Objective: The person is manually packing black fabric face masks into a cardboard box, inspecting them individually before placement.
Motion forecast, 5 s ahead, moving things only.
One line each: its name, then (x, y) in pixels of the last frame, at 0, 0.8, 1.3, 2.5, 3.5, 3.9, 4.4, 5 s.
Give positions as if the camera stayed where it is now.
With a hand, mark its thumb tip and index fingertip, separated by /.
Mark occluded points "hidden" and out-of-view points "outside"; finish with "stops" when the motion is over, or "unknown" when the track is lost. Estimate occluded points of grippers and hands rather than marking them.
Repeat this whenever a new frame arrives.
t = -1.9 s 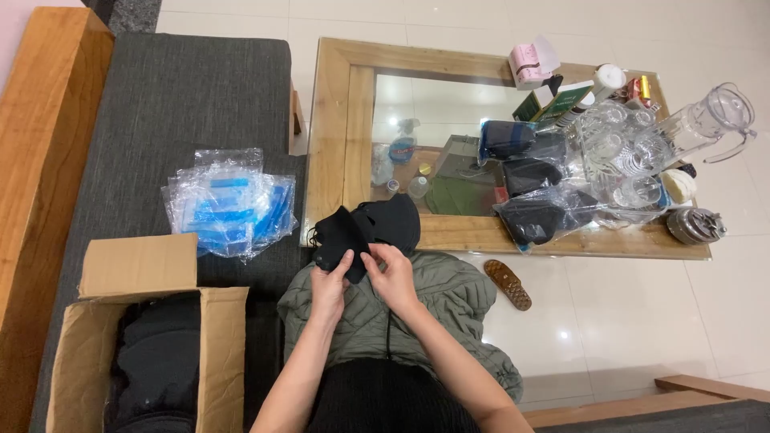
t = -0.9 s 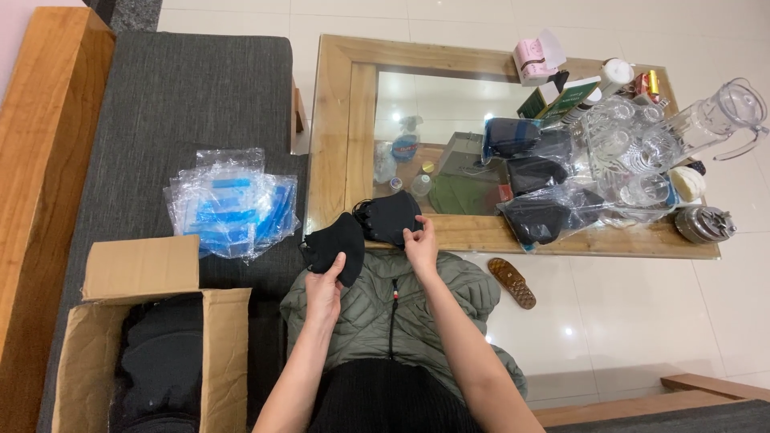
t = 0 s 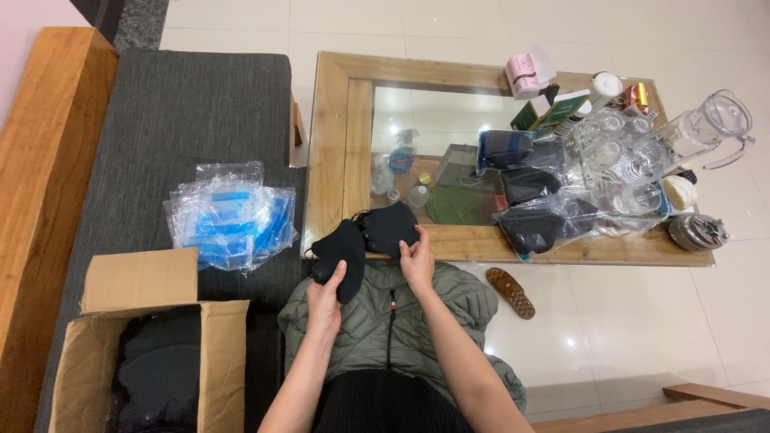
left hand: (348, 261)/(338, 258) (343, 260)/(335, 261) (358, 269)/(352, 264) (336, 269)/(336, 264) (335, 273)/(332, 264) (337, 266)/(338, 260) (339, 275)/(338, 263) (342, 276)/(335, 275)
right hand: (403, 243)/(416, 227) (403, 243)/(417, 227) (381, 236)/(375, 235) (395, 246)/(397, 242) (409, 245)/(419, 234) (399, 253)/(399, 235) stops

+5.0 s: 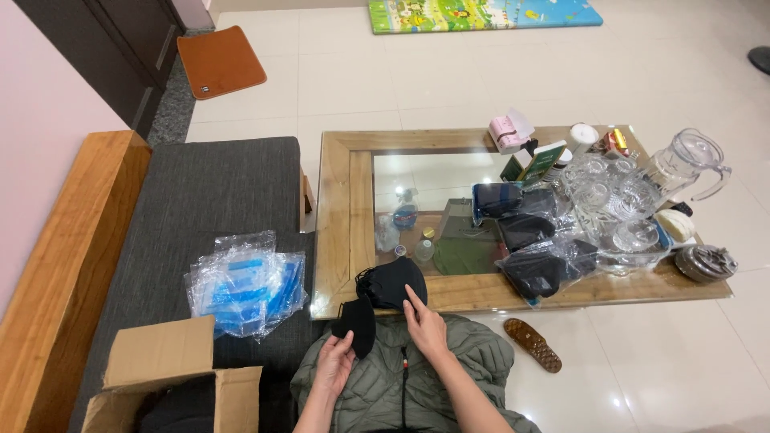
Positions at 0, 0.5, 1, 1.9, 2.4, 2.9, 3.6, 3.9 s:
small bunch of black face masks: (355, 325) (351, 322) (398, 282) hidden hidden hidden hidden hidden
left hand: (352, 332)/(345, 331) (350, 330)/(343, 331) (351, 329)/(348, 318) (352, 328)/(351, 316) (381, 287)/(373, 264) (391, 292)/(394, 266) (383, 291)/(397, 271) (381, 292)/(395, 271)
right hand: (406, 304)/(407, 285) (368, 335)/(378, 345) (409, 298)/(412, 293) (406, 291)/(432, 272) (399, 295)/(421, 284) (391, 296)/(402, 278) (400, 295)/(401, 274) (401, 298)/(401, 274)

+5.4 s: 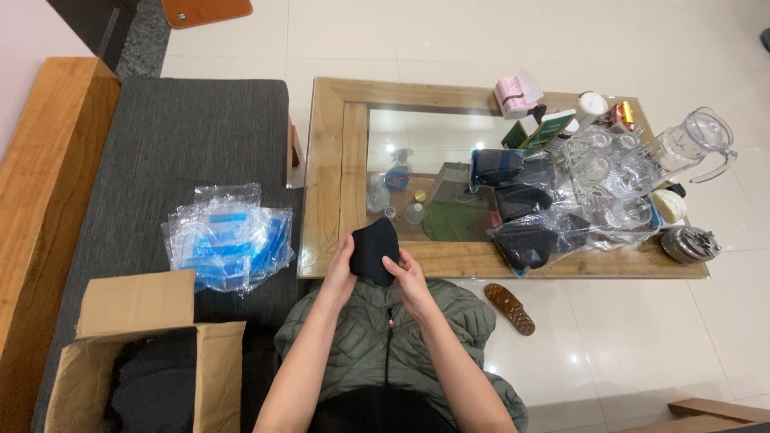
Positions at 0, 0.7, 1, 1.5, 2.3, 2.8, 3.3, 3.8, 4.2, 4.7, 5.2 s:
stack of black face masks: (374, 250) (371, 251) (378, 246) (395, 247) (392, 247) (393, 247) (393, 248) (392, 247) (392, 247) (400, 247) (394, 253)
clear plastic bag with blue print: hidden hidden hidden (231, 229) (252, 210) (244, 233) (237, 232) (231, 230) (236, 218) (335, 249) (340, 256)
left hand: (351, 230)/(352, 227) (352, 232)/(365, 229) (356, 231)/(345, 236) (258, 249)/(228, 227) (263, 234)/(267, 227) (253, 256)/(247, 246) (249, 258)/(252, 252) (232, 259)/(195, 241) (215, 225)/(219, 224) (315, 242)/(304, 235) (369, 268)/(358, 264)
right hand: (380, 255)/(382, 244) (374, 255)/(382, 235) (382, 249)/(389, 249) (396, 247)/(402, 245) (393, 248)/(400, 248) (393, 249)/(401, 250) (393, 249)/(401, 249) (392, 249)/(399, 249) (393, 249)/(399, 250) (404, 247)/(409, 246) (393, 258)/(402, 250)

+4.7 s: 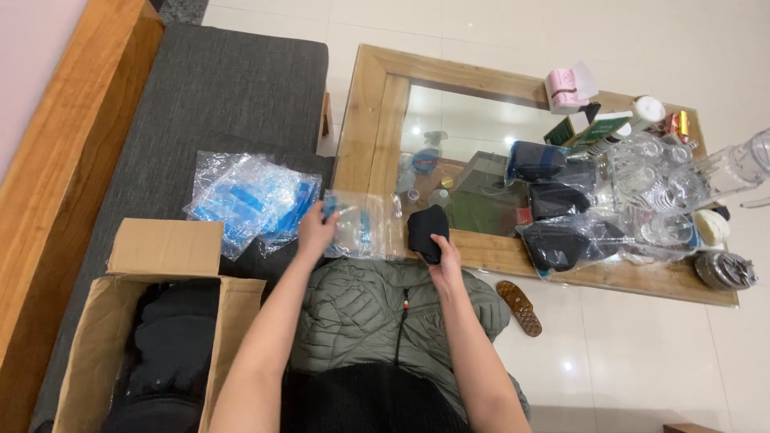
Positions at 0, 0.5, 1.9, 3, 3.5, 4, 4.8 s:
stack of black face masks: (427, 232) (420, 238) (405, 246) (370, 226) (415, 235) (426, 226) (537, 202)
clear plastic bag with blue print: (362, 225) (365, 232) (389, 233) (389, 226) (413, 230) (427, 222) (540, 202)
left hand: (343, 215)/(333, 206) (392, 249)/(382, 243) (381, 235)/(355, 218) (361, 228)/(376, 229) (405, 252)/(393, 205) (379, 240)/(374, 225) (363, 267)/(366, 257)
right hand: (431, 233)/(436, 233) (420, 242)/(429, 236) (409, 239)/(414, 235) (391, 248)/(440, 214) (411, 242)/(422, 219) (433, 232)/(446, 217) (535, 203)/(568, 205)

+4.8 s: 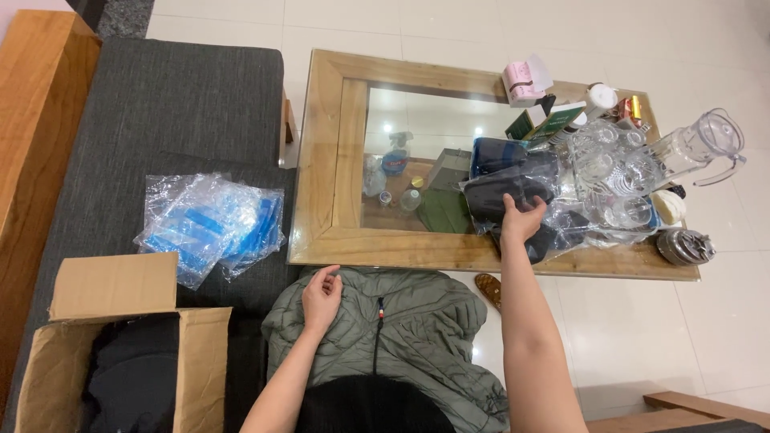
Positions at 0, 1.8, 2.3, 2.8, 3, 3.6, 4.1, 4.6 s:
thick bunch of black face masks: hidden (112, 405) (113, 396) (85, 395) (121, 328) (360, 244) stops
left hand: (336, 280)/(339, 268) (103, 407)/(64, 410) (123, 409)/(57, 411) (84, 407)/(49, 420) (146, 333)/(106, 349) (362, 254)/(366, 233) (360, 253)/(366, 232) (357, 261)/(319, 247)

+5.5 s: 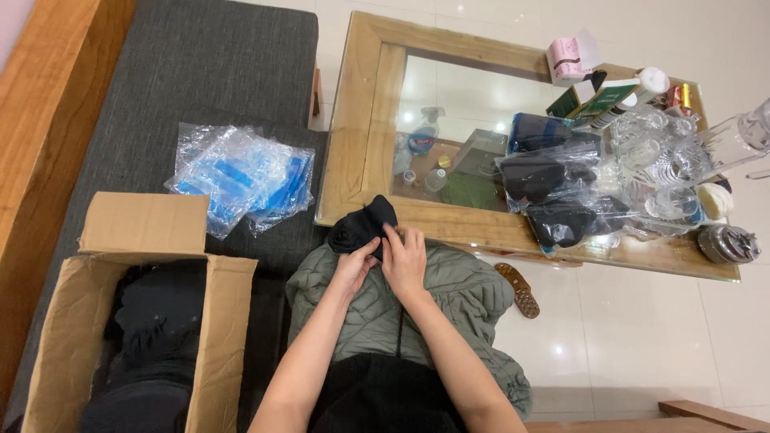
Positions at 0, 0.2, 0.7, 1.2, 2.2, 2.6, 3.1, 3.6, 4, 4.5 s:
thick bunch of black face masks: (361, 230) (359, 230) (343, 228) (355, 227) (361, 228) (364, 231) (359, 232) (350, 227) stops
black face mask: hidden (381, 213) (406, 204) (407, 208) (412, 207) (412, 207) (412, 207) hidden hidden hidden
black face mask: hidden hidden hidden hidden hidden hidden (381, 215) (407, 209) stops
left hand: (381, 241)/(363, 234) (381, 240)/(364, 232) (359, 235)/(352, 227) (370, 236)/(360, 224) (373, 235)/(363, 225) (379, 241)/(363, 228) (377, 241)/(362, 227) (366, 237)/(357, 230) stops
right hand: (385, 237)/(385, 224) (387, 236)/(387, 235) (416, 216)/(416, 219) (421, 218)/(433, 203) (415, 215)/(419, 204) (388, 213)/(386, 200) (393, 233)/(390, 228) (420, 224)/(426, 218) (420, 225)/(434, 209) (416, 225)/(422, 212)

